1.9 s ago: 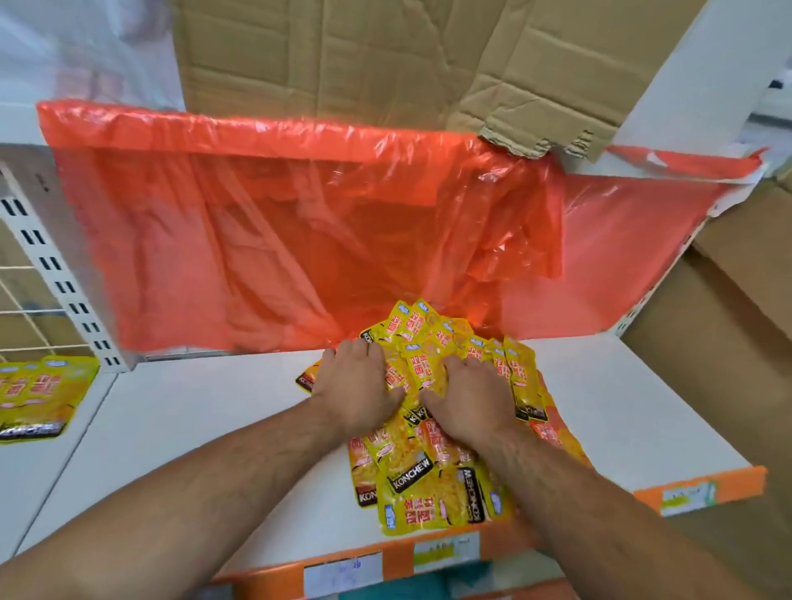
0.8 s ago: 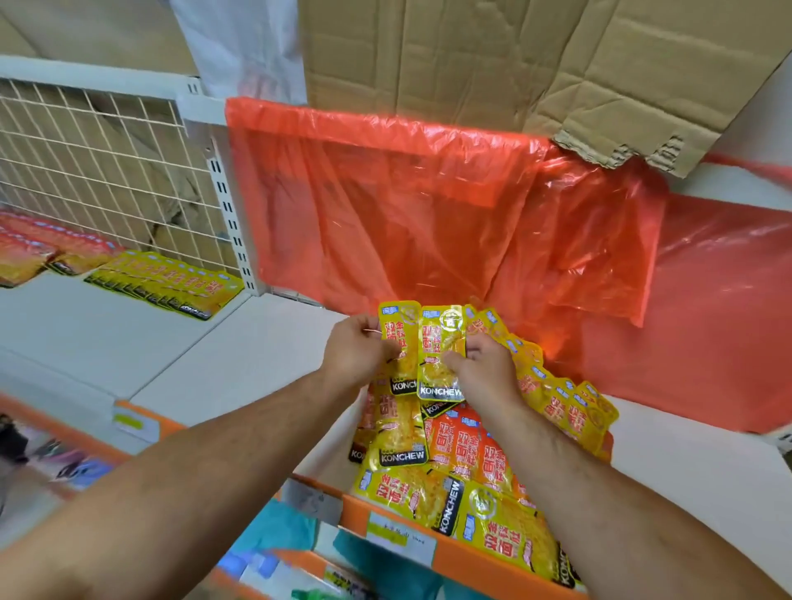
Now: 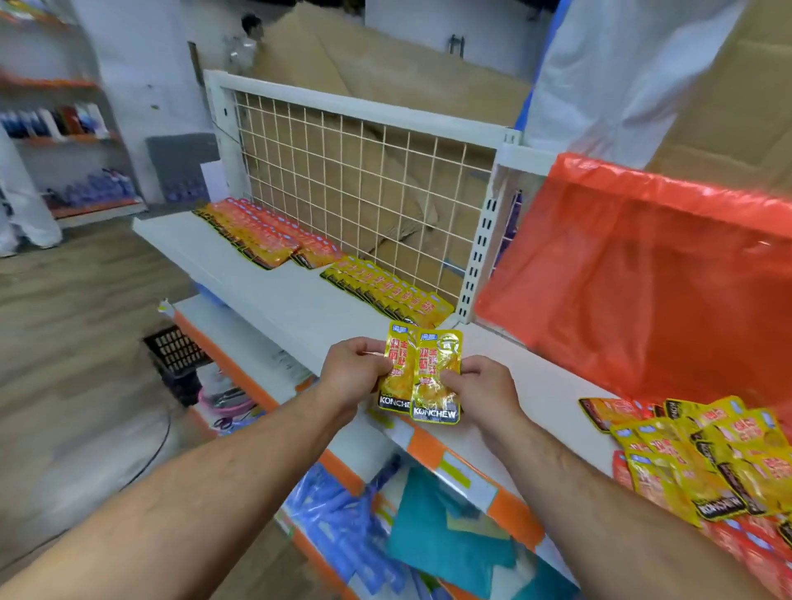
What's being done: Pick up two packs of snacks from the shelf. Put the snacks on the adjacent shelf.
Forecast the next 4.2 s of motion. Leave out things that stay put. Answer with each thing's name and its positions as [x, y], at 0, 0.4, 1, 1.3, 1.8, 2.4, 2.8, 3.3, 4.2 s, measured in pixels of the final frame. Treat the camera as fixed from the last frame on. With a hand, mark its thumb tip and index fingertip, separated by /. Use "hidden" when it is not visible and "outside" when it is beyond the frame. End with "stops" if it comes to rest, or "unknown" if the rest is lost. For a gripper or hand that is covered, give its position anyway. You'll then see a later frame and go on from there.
yellow snack pack: [398, 367] [282, 330] [234, 266] [258, 255] [275, 254] stops
yellow snack pack: [437, 375] [319, 330] [274, 263] [289, 250] [294, 250] [286, 258] [282, 255] stops
left hand: [390, 371]/[395, 359] [269, 332]/[272, 323] [224, 268]/[222, 259] [250, 254]/[250, 249] [268, 245]/[275, 244] [269, 246]/[272, 243] [272, 238]/[273, 233] [275, 248]/[283, 245] [270, 259]/[285, 253]
right hand: [443, 378]/[448, 380] [321, 330]/[324, 332] [277, 263]/[287, 269] [290, 253]/[297, 256] [302, 260]/[305, 253] [296, 268]/[297, 263] [289, 264]/[295, 260] [289, 257]/[289, 261] [299, 262]/[306, 257]

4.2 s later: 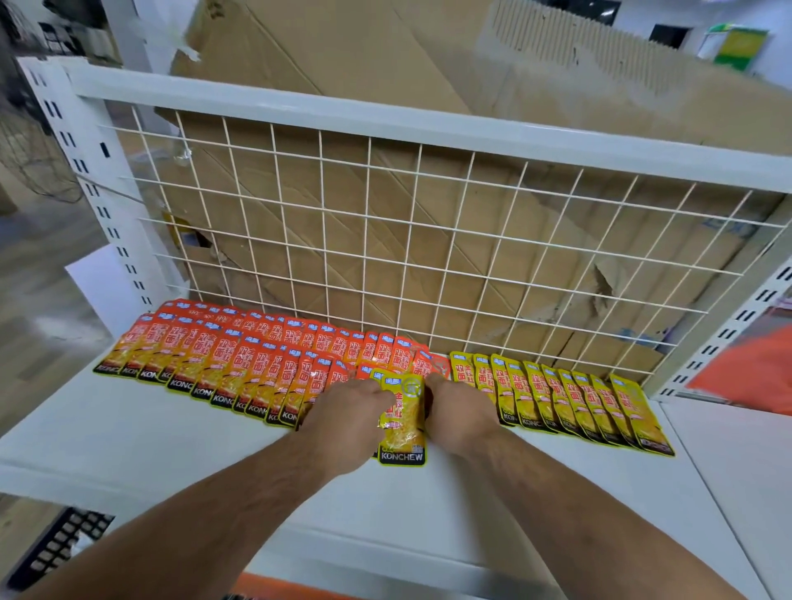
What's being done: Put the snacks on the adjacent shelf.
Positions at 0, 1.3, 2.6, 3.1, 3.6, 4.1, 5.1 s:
yellow snack pack: [382, 408] [384, 397] [447, 428] [485, 425] [487, 427] [469, 423] [469, 423]
yellow snack pack: [402, 418] [413, 420] [505, 443] [545, 454] [532, 451] [501, 433] hidden
left hand: [385, 425]/[393, 398] [411, 415]/[385, 383] [432, 427]/[421, 427] [469, 415]/[460, 417] [467, 413]/[458, 412] [446, 413]/[440, 416] [405, 420]/[394, 392]
right hand: [434, 408]/[427, 390] [423, 397]/[417, 371] [513, 438]/[533, 438] [548, 445]/[583, 452] [537, 442]/[567, 445] [516, 422]/[531, 435] [425, 397]/[423, 380]

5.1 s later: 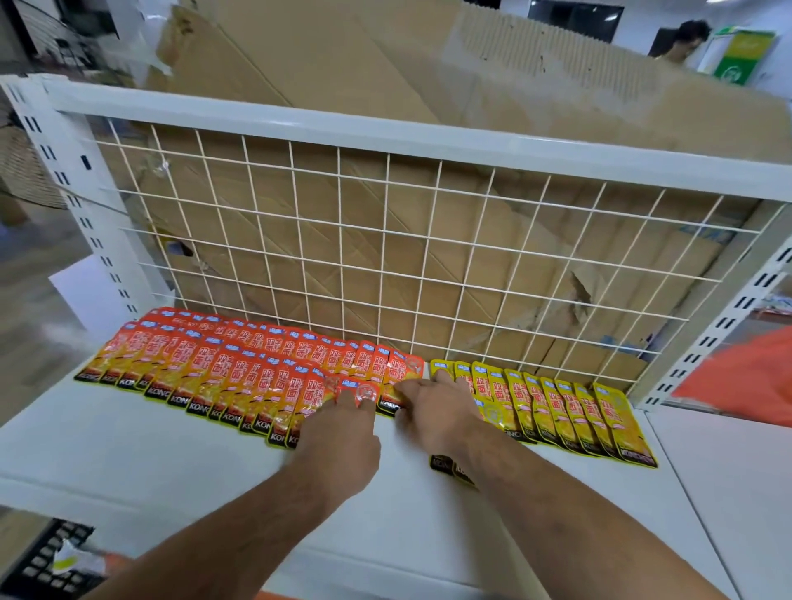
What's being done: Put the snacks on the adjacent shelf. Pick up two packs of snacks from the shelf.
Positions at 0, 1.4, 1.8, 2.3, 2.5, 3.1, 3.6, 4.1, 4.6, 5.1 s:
left hand: [377, 429]/[368, 400] [693, 555]/[650, 481] outside outside outside outside outside outside outside outside
right hand: [400, 406]/[400, 388] outside/[713, 514] outside outside outside outside outside outside outside outside

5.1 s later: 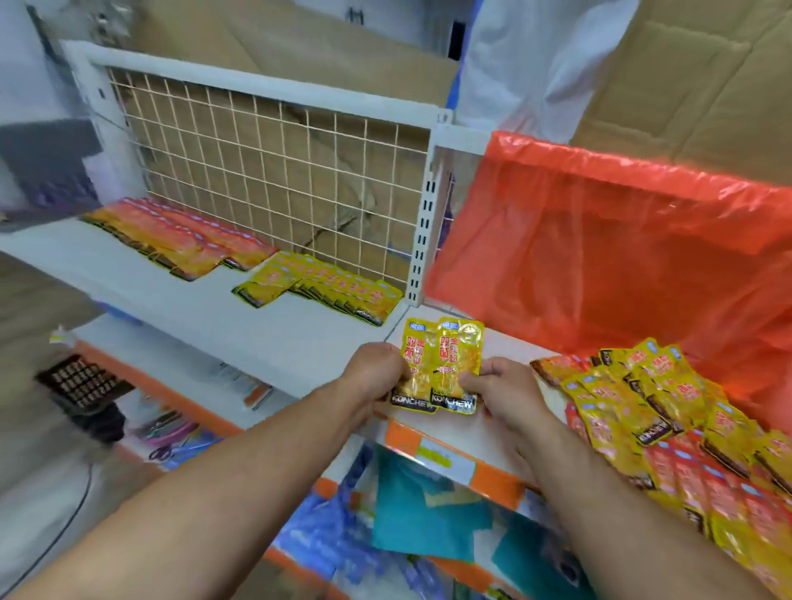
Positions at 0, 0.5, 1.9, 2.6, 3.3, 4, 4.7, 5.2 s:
yellow snack pack: [417, 364] [311, 331] [285, 302] [281, 297] [277, 296] [274, 289] stops
yellow snack pack: [457, 364] [351, 326] [304, 295] [300, 298] [295, 298] [292, 295] stops
left hand: [400, 375]/[400, 369] [295, 340]/[292, 326] [258, 289]/[261, 278] [257, 267]/[261, 259] [248, 270]/[256, 249] [294, 295]/[312, 275] [432, 399]/[450, 363] [572, 447]/[584, 408]
right hand: [453, 378]/[467, 381] [350, 336]/[363, 334] [298, 302]/[304, 297] [293, 304]/[304, 297] [281, 299]/[291, 299] [296, 312]/[327, 292] [437, 421]/[483, 389] [581, 472]/[627, 442]

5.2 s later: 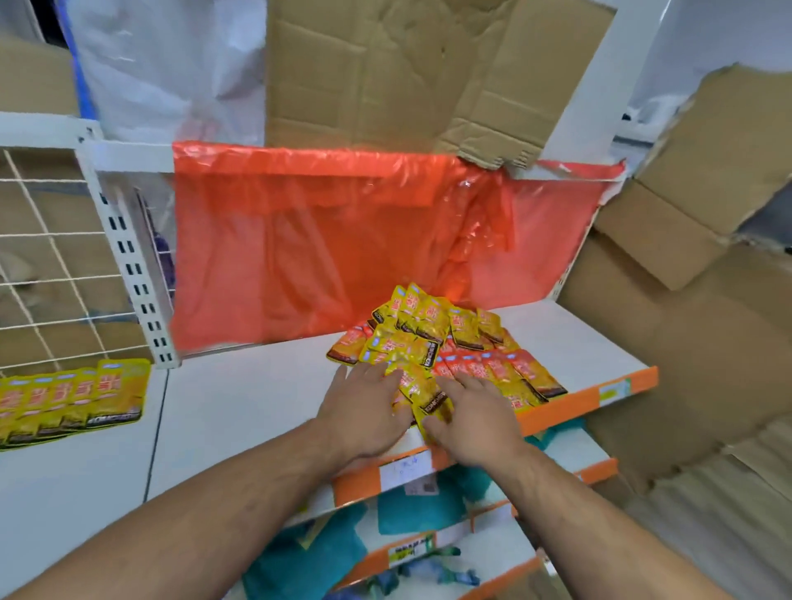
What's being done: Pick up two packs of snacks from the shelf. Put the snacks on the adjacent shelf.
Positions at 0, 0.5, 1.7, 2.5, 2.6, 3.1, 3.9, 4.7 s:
yellow snack pack: [465, 328] [465, 328] [474, 316] [438, 325] [413, 341] [219, 451] [13, 451] outside
yellow snack pack: [490, 327] [490, 327] [497, 326] [461, 311] [442, 325] [283, 412] [113, 409] [46, 421]
left hand: [409, 401]/[400, 364] [458, 343]/[449, 319] [471, 330]/[451, 316] [425, 335]/[423, 329] [398, 350]/[398, 340] [200, 461]/[195, 449] [12, 466]/outside outside
right hand: [423, 414]/[436, 371] [466, 355]/[474, 329] [491, 331]/[505, 324] [456, 316]/[466, 311] [440, 328]/[453, 323] [294, 416]/[298, 411] [128, 410]/[144, 397] [74, 422]/[84, 411]

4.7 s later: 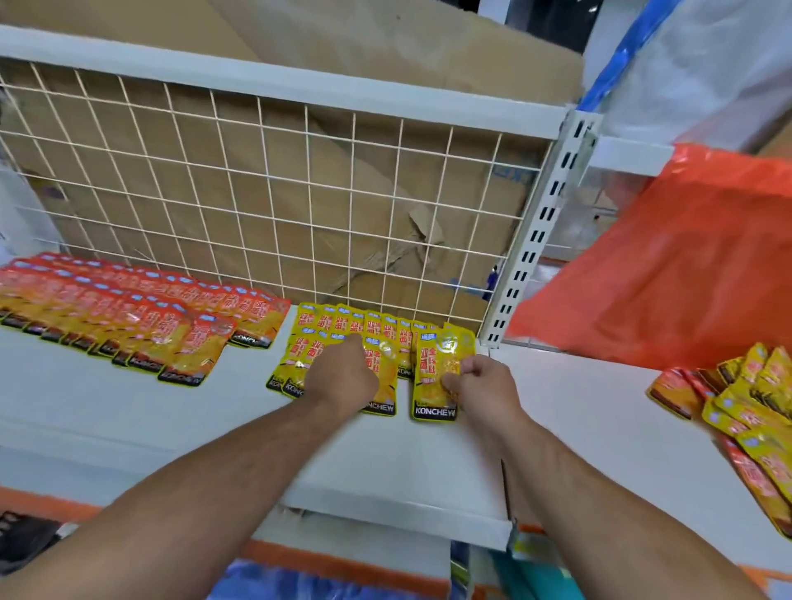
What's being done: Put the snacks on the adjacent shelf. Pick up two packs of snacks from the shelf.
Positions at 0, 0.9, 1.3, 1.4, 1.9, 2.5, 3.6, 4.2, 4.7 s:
yellow snack pack: [437, 375] [402, 378] [403, 378] [404, 378] [405, 378] [392, 372] stops
left hand: [358, 372]/[358, 360] [360, 354]/[355, 330] [365, 356]/[357, 333] [367, 355]/[359, 335] [387, 363]/[385, 329] [564, 445]/[562, 397] outside outside/[742, 413] outside/[756, 459]
right hand: [443, 380]/[461, 377] [406, 383]/[425, 373] [413, 376]/[422, 374] [413, 377]/[421, 376] [410, 372]/[420, 367] [572, 458]/[599, 411] outside [789, 448]/[787, 420] outside

